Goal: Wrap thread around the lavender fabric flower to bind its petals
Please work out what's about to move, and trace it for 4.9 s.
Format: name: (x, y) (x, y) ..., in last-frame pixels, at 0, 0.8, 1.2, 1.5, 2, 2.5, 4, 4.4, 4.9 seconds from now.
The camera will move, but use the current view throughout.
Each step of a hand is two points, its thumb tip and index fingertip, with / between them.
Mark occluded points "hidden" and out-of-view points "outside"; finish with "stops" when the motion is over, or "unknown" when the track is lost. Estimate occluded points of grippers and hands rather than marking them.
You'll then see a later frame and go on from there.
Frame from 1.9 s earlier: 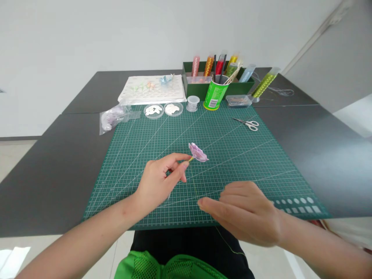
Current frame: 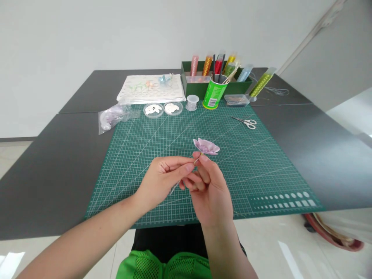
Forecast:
lavender fabric flower: (205, 148) (207, 148) (200, 150) (198, 151) (198, 151) (202, 164) (182, 131) (191, 146) (200, 161)
thin green thread: (198, 160) (200, 159) (193, 160) (191, 160) (192, 168) (195, 160) (180, 164) (185, 174) (195, 145)
left hand: (198, 166)/(201, 170) (199, 166)/(197, 172) (193, 162)/(194, 162) (191, 163)/(190, 165) (183, 159)/(184, 166) (185, 167)/(187, 172) (169, 138)/(171, 143) (178, 148)/(179, 152) (186, 161)/(187, 164)
right hand: (200, 155)/(191, 157) (201, 154)/(192, 155) (195, 155)/(189, 159) (190, 157)/(185, 161) (193, 174)/(190, 174) (205, 162)/(197, 158) (184, 169)/(180, 173) (193, 180)/(184, 181) (199, 143)/(191, 142)

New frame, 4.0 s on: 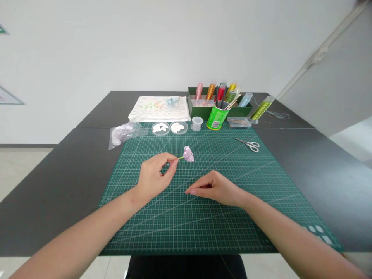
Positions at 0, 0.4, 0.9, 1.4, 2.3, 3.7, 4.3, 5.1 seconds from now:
lavender fabric flower: (188, 154) (196, 169) (205, 184) (208, 188) (193, 162) (190, 157) (189, 156) (208, 191)
thin green thread: (185, 187) (190, 199) (200, 170) (195, 169) (187, 181) (187, 172) (187, 181) (199, 171)
left hand: (175, 161)/(177, 165) (184, 170)/(185, 174) (191, 183)/(191, 186) (193, 188)/(194, 190) (181, 167)/(183, 166) (180, 166)/(181, 167) (178, 165)/(179, 165) (195, 189)/(193, 191)
right hand: (189, 193)/(185, 196) (198, 206)/(189, 206) (204, 168)/(197, 166) (197, 167)/(191, 165) (193, 188)/(184, 187) (193, 171)/(185, 176) (192, 185)/(184, 189) (203, 169)/(195, 167)

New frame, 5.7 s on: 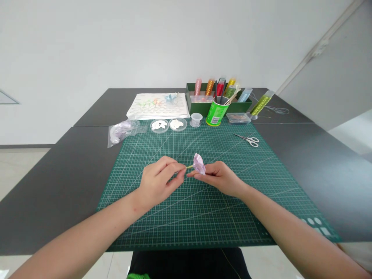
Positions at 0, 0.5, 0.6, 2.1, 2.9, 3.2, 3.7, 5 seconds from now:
lavender fabric flower: (198, 164) (190, 153) (192, 156) (198, 165) (207, 186) (208, 186) (201, 171) (193, 160)
thin green thread: (189, 173) (189, 186) (191, 185) (191, 171) (198, 168) (194, 168) hidden (201, 163)
left hand: (183, 169)/(185, 171) (177, 159)/(178, 162) (179, 161)/(180, 163) (185, 172)/(185, 177) (193, 188)/(191, 191) (193, 186)/(191, 192) (188, 177)/(187, 180) (182, 168)/(185, 169)
right hand: (192, 176)/(185, 178) (197, 193)/(187, 193) (200, 192)/(189, 191) (195, 172)/(191, 176) (203, 165)/(194, 162) (198, 167)/(190, 164) unknown

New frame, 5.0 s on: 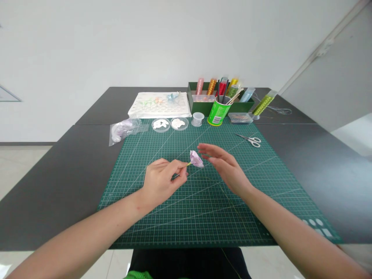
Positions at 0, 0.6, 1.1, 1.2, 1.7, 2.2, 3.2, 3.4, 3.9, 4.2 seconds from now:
lavender fabric flower: (195, 160) (199, 161) (191, 154) (193, 155) (204, 178) (212, 188) (198, 158) (201, 168) (211, 187) (211, 179)
thin green thread: (203, 163) (194, 168) (187, 177) (188, 177) (197, 172) (196, 169) (193, 193) (199, 187) (202, 167) (199, 167)
left hand: (184, 167)/(187, 168) (189, 168)/(191, 169) (182, 162)/(183, 165) (183, 162)/(182, 166) (192, 174)/(189, 179) (195, 183)/(194, 189) (184, 162)/(184, 165) (188, 169)/(188, 173) (196, 184)/(197, 187) (194, 178)/(195, 183)
right hand: (208, 158)/(202, 146) (192, 167)/(194, 170) (192, 184)/(182, 185) (194, 185)/(183, 185) (204, 176)/(192, 173) (199, 166)/(191, 167) (203, 200)/(192, 201) (210, 190)/(198, 191) (207, 159)/(195, 160) unknown

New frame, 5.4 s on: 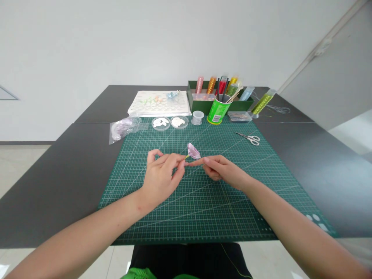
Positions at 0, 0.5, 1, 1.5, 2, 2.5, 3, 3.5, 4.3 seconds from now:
lavender fabric flower: (193, 152) (192, 151) (191, 150) (195, 153) (197, 154) (198, 155) (197, 153) (196, 153) (202, 167)
thin green thread: (187, 164) (207, 152) (220, 157) (197, 167) (194, 161) (195, 162) (193, 162) (193, 165) (199, 165)
left hand: (183, 161)/(187, 162) (182, 160)/(185, 161) (181, 159)/(184, 160) (184, 161)/(187, 162) (187, 162)/(190, 163) (188, 163)/(190, 164) (187, 162)/(189, 164) (185, 162)/(186, 167) (187, 169)/(186, 175)
right hand: (202, 159)/(190, 168) (214, 140)/(211, 153) (221, 140)/(220, 131) (201, 158)/(188, 154) (194, 161)/(191, 161) (196, 160)/(195, 161) (191, 162)/(193, 165) (193, 163)/(190, 168) (205, 164)/(198, 168)

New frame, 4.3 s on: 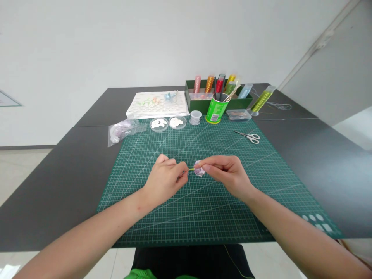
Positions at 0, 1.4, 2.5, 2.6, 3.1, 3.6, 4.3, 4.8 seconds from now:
lavender fabric flower: (199, 168) (189, 151) (205, 183) (206, 182) (201, 168) (192, 154) (189, 152) (189, 152)
thin green thread: (195, 167) (188, 178) (194, 163) (193, 163) (191, 170) (186, 173) (200, 156) (208, 168)
left hand: (184, 170)/(183, 176) (176, 158)/(176, 164) (189, 181)/(187, 187) (189, 181)/(187, 187) (184, 169)/(183, 176) (179, 159)/(181, 158) (176, 158)/(180, 161) (176, 159)/(180, 162)
right hand: (200, 166)/(193, 169) (192, 182)/(186, 185) (198, 160)/(191, 159) (197, 160)/(190, 159) (191, 173)/(188, 175) (191, 179)/(184, 180) (206, 146)/(200, 158) (211, 145)/(214, 133)

